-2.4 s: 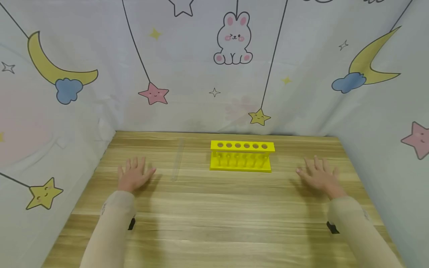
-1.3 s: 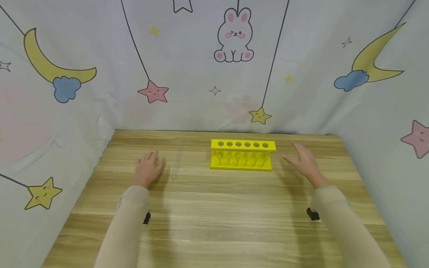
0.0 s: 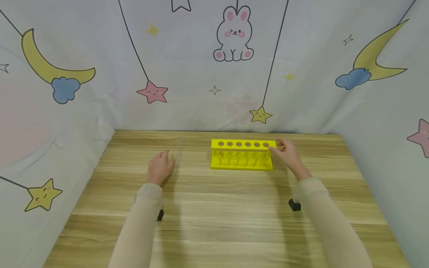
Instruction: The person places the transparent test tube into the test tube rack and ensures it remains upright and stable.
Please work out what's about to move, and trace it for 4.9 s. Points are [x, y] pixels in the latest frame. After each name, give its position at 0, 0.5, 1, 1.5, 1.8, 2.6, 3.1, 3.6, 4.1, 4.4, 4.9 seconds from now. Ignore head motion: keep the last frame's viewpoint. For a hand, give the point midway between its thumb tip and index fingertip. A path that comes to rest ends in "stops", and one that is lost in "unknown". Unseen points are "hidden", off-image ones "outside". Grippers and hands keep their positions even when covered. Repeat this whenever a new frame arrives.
left hand: [169, 154] [171, 154] [171, 154] [172, 155] [172, 154] [175, 153] [176, 152] stops

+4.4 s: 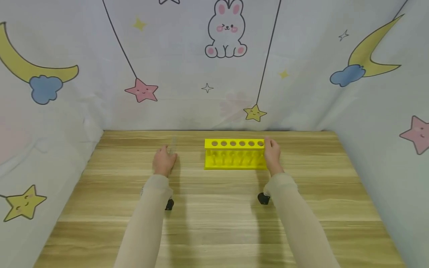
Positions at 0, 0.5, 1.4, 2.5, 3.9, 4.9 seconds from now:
transparent test tube: [170, 158] [171, 157] [171, 156] [167, 152] [165, 141] [169, 134]
left hand: [169, 149] [169, 150] [170, 150] [165, 147] [165, 135] [169, 131]

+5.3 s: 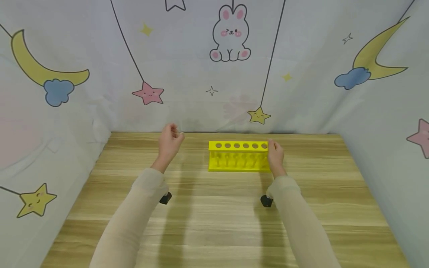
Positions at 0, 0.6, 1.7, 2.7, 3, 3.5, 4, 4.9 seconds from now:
transparent test tube: [178, 133] [185, 129] [198, 124] [210, 123] [214, 124] [216, 126] [218, 128] [219, 132]
left hand: [177, 131] [186, 126] [198, 121] [209, 121] [213, 122] [215, 124] [216, 125] [218, 129]

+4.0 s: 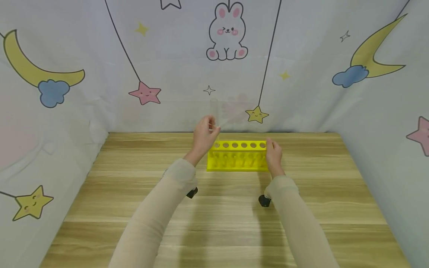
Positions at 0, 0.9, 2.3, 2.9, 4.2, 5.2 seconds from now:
transparent test tube: [215, 127] [216, 132] [216, 139] [216, 142] stops
left hand: [214, 125] [216, 129] [215, 136] [215, 137] stops

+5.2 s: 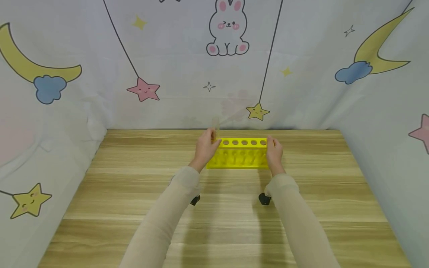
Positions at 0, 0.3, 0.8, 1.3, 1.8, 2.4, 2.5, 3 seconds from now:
left hand: [215, 138] [215, 138] [215, 138] [215, 135] [212, 137] [207, 141] [205, 142] [199, 145]

